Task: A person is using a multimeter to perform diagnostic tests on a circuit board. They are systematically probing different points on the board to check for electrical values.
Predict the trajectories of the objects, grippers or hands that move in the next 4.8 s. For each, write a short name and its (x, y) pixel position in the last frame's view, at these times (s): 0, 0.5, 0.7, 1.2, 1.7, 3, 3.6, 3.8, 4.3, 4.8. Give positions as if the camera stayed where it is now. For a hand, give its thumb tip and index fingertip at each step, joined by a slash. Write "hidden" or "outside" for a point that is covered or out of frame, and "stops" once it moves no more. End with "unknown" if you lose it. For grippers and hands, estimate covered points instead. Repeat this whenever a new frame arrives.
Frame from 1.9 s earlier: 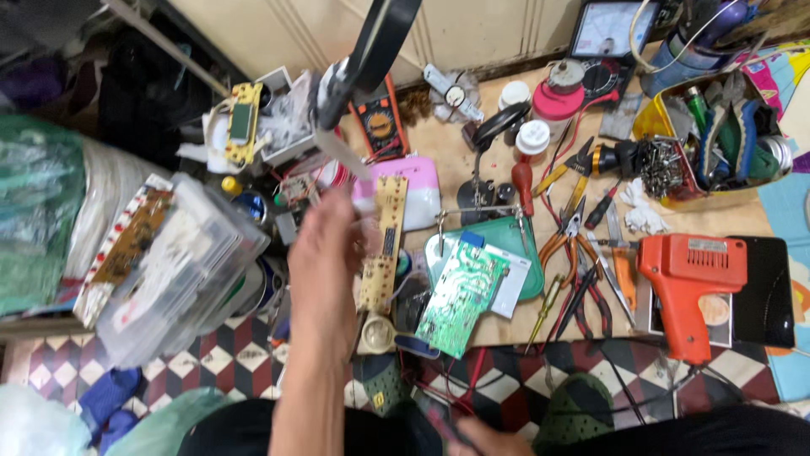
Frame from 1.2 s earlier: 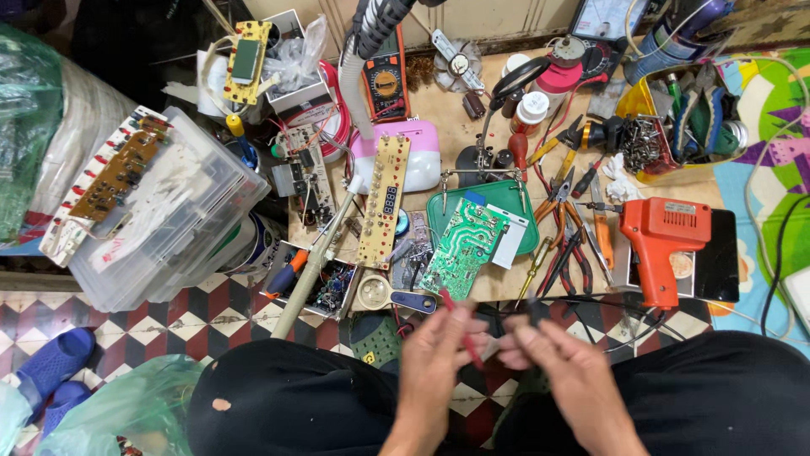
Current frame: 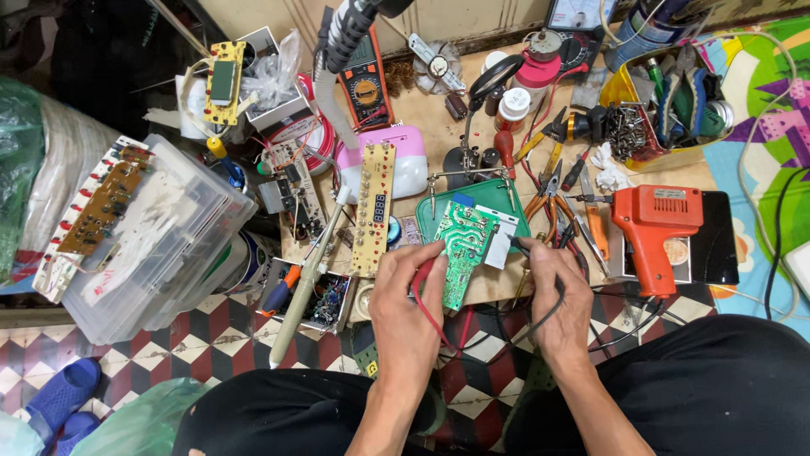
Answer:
red multimeter probe: (428, 265) (458, 244) stops
black multimeter probe: (532, 253) (524, 254) (523, 253) (519, 251) (518, 251) (514, 254) stops
left hand: (443, 263)/(444, 247) (470, 244)/(468, 236) stops
right hand: (541, 250)/(518, 239) (515, 256)/(519, 242) (518, 254)/(520, 240) (510, 254)/(511, 243) (514, 254)/(513, 242) (514, 256)/(513, 245) (513, 256)/(510, 245) (513, 256)/(510, 245) (509, 251)/(507, 241) (505, 259)/(503, 247)

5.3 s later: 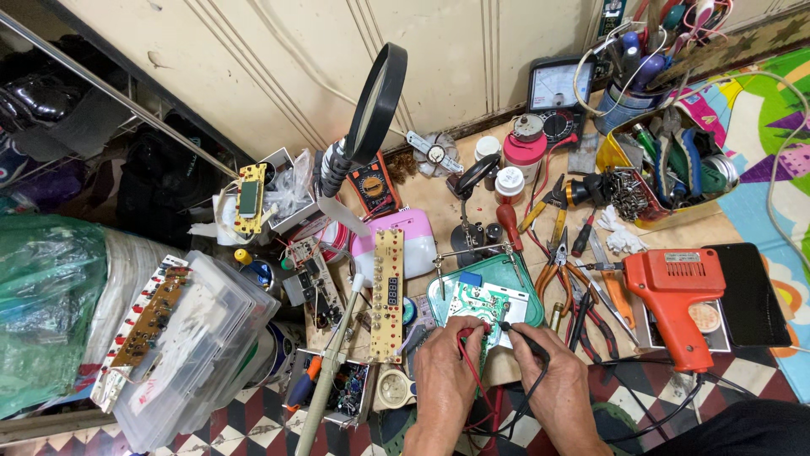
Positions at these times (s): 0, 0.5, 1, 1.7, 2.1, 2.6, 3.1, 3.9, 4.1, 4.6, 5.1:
red multimeter probe: (472, 331) (470, 330) (469, 330) (469, 330) (469, 330) (468, 338) (467, 332) (466, 333) (466, 333) (465, 330) (545, 403)
black multimeter probe: (519, 334) (518, 334) (519, 334) (519, 333) (518, 333) (523, 341) (521, 334) (521, 335) (521, 334) (522, 332) (573, 384)
left hand: (480, 331)/(483, 328) (481, 328)/(474, 325) (481, 328)/(474, 325) (481, 328)/(474, 324) (481, 327)/(473, 325) (478, 332)/(474, 331) (478, 332)/(472, 328) (477, 329)/(472, 326) (478, 330)/(472, 327) (476, 330)/(471, 327) (541, 409)/(552, 396)
right hand: (512, 340)/(512, 329) (512, 343)/(513, 327) (511, 342)/(512, 328) (512, 343)/(512, 327) (512, 343)/(512, 327) (518, 345)/(517, 333) (517, 337)/(515, 329) (516, 337)/(515, 325) (518, 336)/(516, 325) (518, 335)/(516, 329) (555, 382)/(542, 363)

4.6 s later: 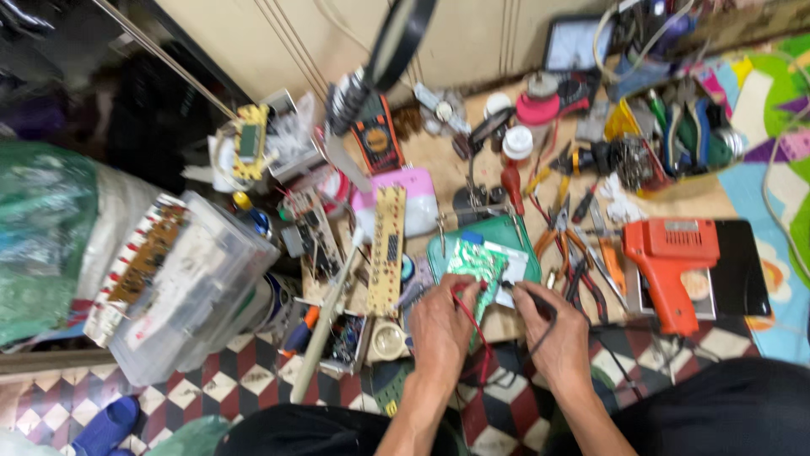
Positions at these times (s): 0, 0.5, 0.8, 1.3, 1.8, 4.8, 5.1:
red multimeter probe: (467, 288) (541, 356) (539, 371) (521, 364) (517, 364) hidden (510, 370)
black multimeter probe: (521, 293) (567, 342) (559, 357) (546, 358) (538, 358) hidden (543, 360)
large black magnifying glass on an arm: (383, 66) (383, 66) (383, 66) (383, 66) (337, 62) (325, 88) (325, 88)
left hand: (478, 288)/(472, 285) (538, 360)/(550, 347) (525, 378)/(553, 368) (369, 147)/(310, 108) (344, 92)/(327, 120) (372, 148)/(374, 151) (394, 148)/(392, 153)
right hand: (518, 294)/(516, 290) (550, 339)/(539, 323) (549, 359)/(539, 338) (530, 359)/(523, 346) (525, 363)/(517, 350) unknown

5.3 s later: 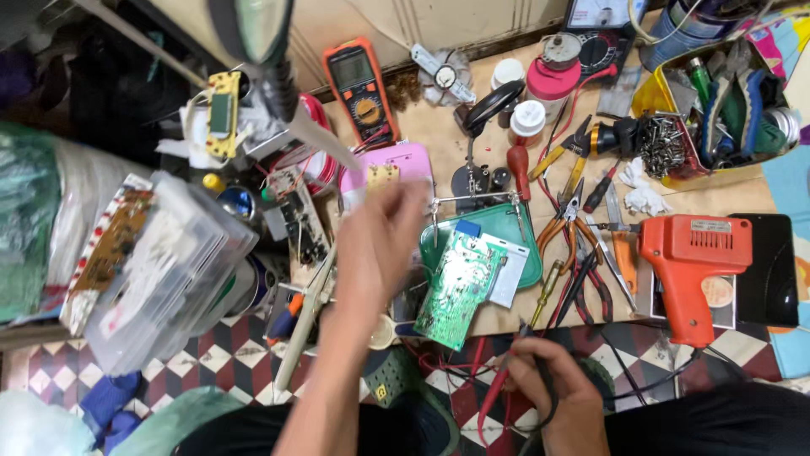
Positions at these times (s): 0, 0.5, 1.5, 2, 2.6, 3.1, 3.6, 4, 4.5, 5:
red multimeter probe: (499, 380) (504, 392) (433, 318) (446, 310) (448, 308) (449, 307) (451, 305) (451, 304) stops
black multimeter probe: (538, 361) (543, 374) (530, 305) (525, 301) (524, 300) (525, 301) (523, 301) (523, 302) (525, 287) (520, 283)
left hand: (423, 188)/(434, 204) (508, 427)/(514, 381) (443, 314)/(451, 304) (457, 307)/(462, 300) (461, 306)/(463, 296) (462, 303)/(465, 293) (464, 300)/(466, 291) stops
right hand: (516, 360)/(516, 346) (519, 374)/(519, 355) (533, 305)/(527, 294) (530, 303)/(524, 294) (532, 304)/(525, 293) (532, 304)/(525, 294) (531, 305)/(524, 294) (530, 305)/(524, 294) (525, 286)/(522, 278) (522, 280)/(517, 273)

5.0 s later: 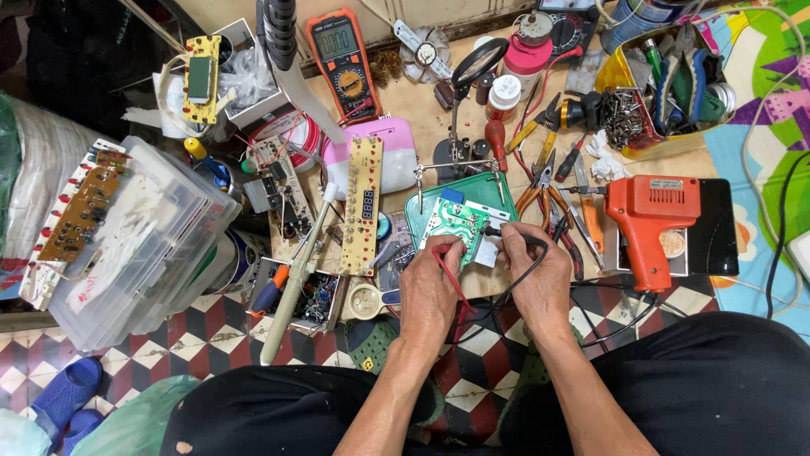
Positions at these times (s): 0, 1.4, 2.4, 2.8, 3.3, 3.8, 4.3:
right hand: (508, 230)/(502, 226) (493, 218)/(497, 216) (491, 234)/(490, 226) stops

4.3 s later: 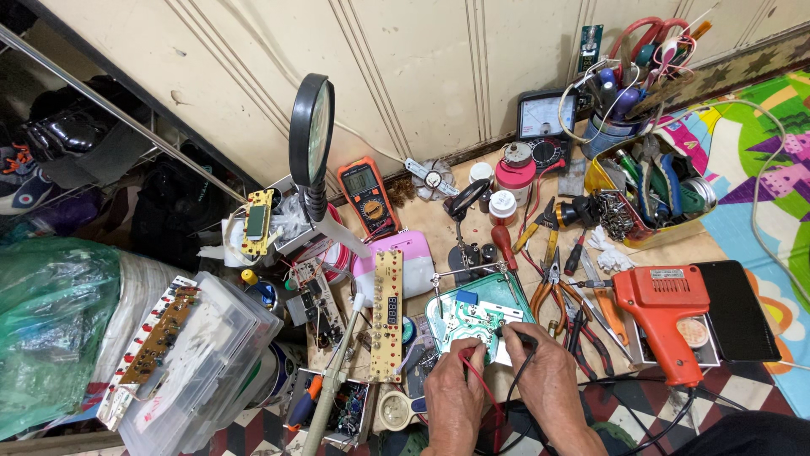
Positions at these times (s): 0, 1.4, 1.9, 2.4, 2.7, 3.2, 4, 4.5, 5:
red multimeter probe: (467, 352) (469, 354) (471, 352) (477, 349) (481, 347) (481, 347) (479, 350) (481, 350) (455, 366)
black multimeter probe: (516, 336) (516, 335) (517, 335) (522, 332) (521, 330) (520, 330) (521, 333) (520, 332) (533, 362)
right hand: (505, 339)/(505, 325) (507, 336)/(505, 328) (508, 336)/(506, 330) (515, 330)/(513, 327) (517, 329)/(515, 328) (515, 330)/(515, 328) (515, 331)/(514, 327) (514, 331)/(513, 328) (530, 361)/(522, 356)

